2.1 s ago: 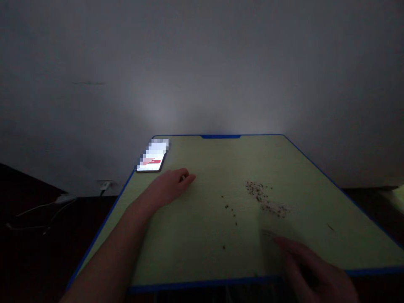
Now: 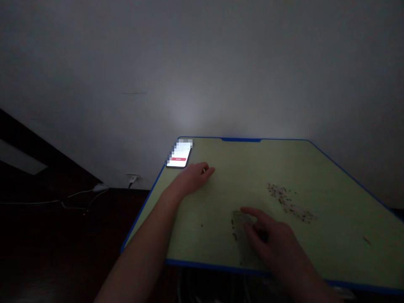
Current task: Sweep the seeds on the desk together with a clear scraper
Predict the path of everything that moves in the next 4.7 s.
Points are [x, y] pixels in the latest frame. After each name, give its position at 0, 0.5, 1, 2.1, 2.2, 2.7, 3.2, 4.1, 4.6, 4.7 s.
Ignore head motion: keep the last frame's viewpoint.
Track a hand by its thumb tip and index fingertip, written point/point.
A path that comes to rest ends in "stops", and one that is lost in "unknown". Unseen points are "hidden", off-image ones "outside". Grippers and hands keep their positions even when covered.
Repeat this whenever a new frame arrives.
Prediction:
clear plastic scraper: [243, 234] [208, 205] [226, 213] [224, 213] [219, 217] [210, 244] [209, 256] [337, 201] [336, 204] [339, 204]
small group of dark seeds: [234, 231] [214, 237] [214, 237] [214, 237] [214, 237] [210, 259] hidden hidden hidden hidden
right hand: [247, 222]/[238, 211] [222, 205]/[217, 210] [240, 223]/[225, 219] [228, 207]/[221, 207] [221, 212]/[216, 214] [211, 236]/[211, 244] [211, 248]/[208, 256] [333, 193]/[326, 197] [340, 201]/[330, 203] [341, 201]/[331, 202]

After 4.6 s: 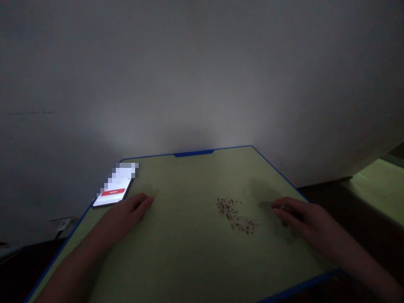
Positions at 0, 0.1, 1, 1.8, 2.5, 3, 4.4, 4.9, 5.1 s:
clear plastic scraper: [274, 213] [276, 212] [244, 232] [251, 225] [253, 229] [257, 199] [291, 222] [272, 204] [261, 193]
pile of mixed red and pale seeds: [235, 216] [235, 216] [231, 213] [228, 213] [232, 215] [235, 217] stops
right hand: [275, 210]/[271, 211] [276, 210]/[271, 211] [245, 216]/[240, 214] [252, 211]/[250, 205] [257, 217]/[251, 213] [262, 200]/[254, 198] [295, 213]/[296, 219] [272, 193]/[273, 199] [262, 184]/[262, 188]

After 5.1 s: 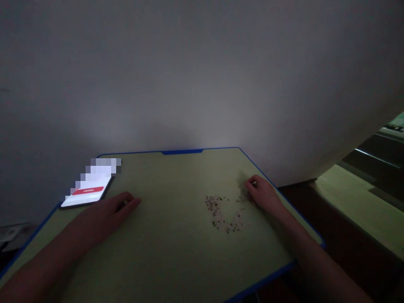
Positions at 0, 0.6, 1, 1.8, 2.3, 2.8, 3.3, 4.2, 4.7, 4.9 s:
clear plastic scraper: [246, 191] [209, 183] [251, 198] [213, 197] [200, 197] [251, 219] [244, 230] [240, 224] [248, 225] [249, 226]
pile of mixed red and pale seeds: [222, 215] [222, 215] [222, 215] [218, 215] [201, 225] [197, 221] stops
right hand: [247, 183]/[247, 187] [208, 178]/[207, 175] [249, 189]/[249, 188] [211, 187]/[210, 186] [197, 187]/[196, 185] [250, 204]/[246, 200] [243, 216]/[237, 210] [240, 210]/[234, 204] [248, 211]/[242, 206] [250, 211]/[242, 206]

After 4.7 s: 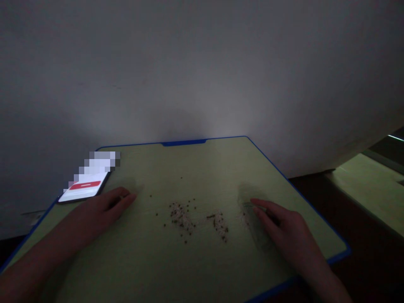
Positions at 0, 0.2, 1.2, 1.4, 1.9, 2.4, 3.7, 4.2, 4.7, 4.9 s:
clear plastic scraper: [255, 225] [255, 225] [270, 233] [271, 220] [270, 220] [273, 213] [267, 199] [268, 196] [263, 182] [260, 193]
right hand: [256, 209]/[248, 203] [257, 209]/[249, 202] [267, 214]/[255, 209] [268, 211]/[257, 206] [267, 212]/[254, 209] [268, 203]/[258, 205] [264, 193]/[256, 196] [264, 190]/[258, 194] [263, 181]/[256, 183] [263, 192]/[256, 198]

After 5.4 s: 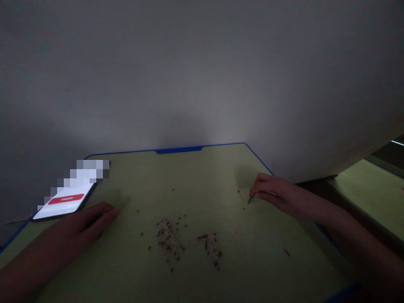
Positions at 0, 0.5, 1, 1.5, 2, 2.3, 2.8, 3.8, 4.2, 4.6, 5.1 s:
clear plastic scraper: [254, 198] [250, 201] [247, 194] [252, 188] [242, 202] [236, 211] [224, 222] [239, 243] [230, 250] [252, 234] [245, 232]
right hand: [256, 195]/[250, 202] [250, 198]/[246, 205] [249, 191]/[244, 196] [255, 188]/[250, 191] [248, 205]/[238, 206] [241, 215]/[229, 214] [234, 223]/[219, 225] [256, 258]/[239, 261] [247, 266]/[233, 277] [268, 240]/[253, 246] [260, 237]/[239, 227]

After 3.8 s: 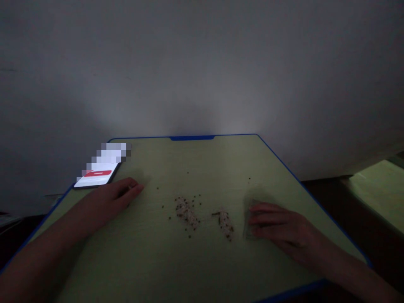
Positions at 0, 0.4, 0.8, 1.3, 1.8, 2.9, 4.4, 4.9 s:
clear plastic scraper: [248, 221] [239, 226] [262, 214] [254, 213] [277, 207] [244, 250] [262, 264] [249, 279]
right hand: [264, 234]/[248, 235] [255, 240]/[242, 247] [277, 219]/[262, 223] [267, 219]/[248, 209] [277, 207]/[265, 200] [245, 243]/[234, 240] [263, 256]/[252, 250] [254, 264]/[243, 263]

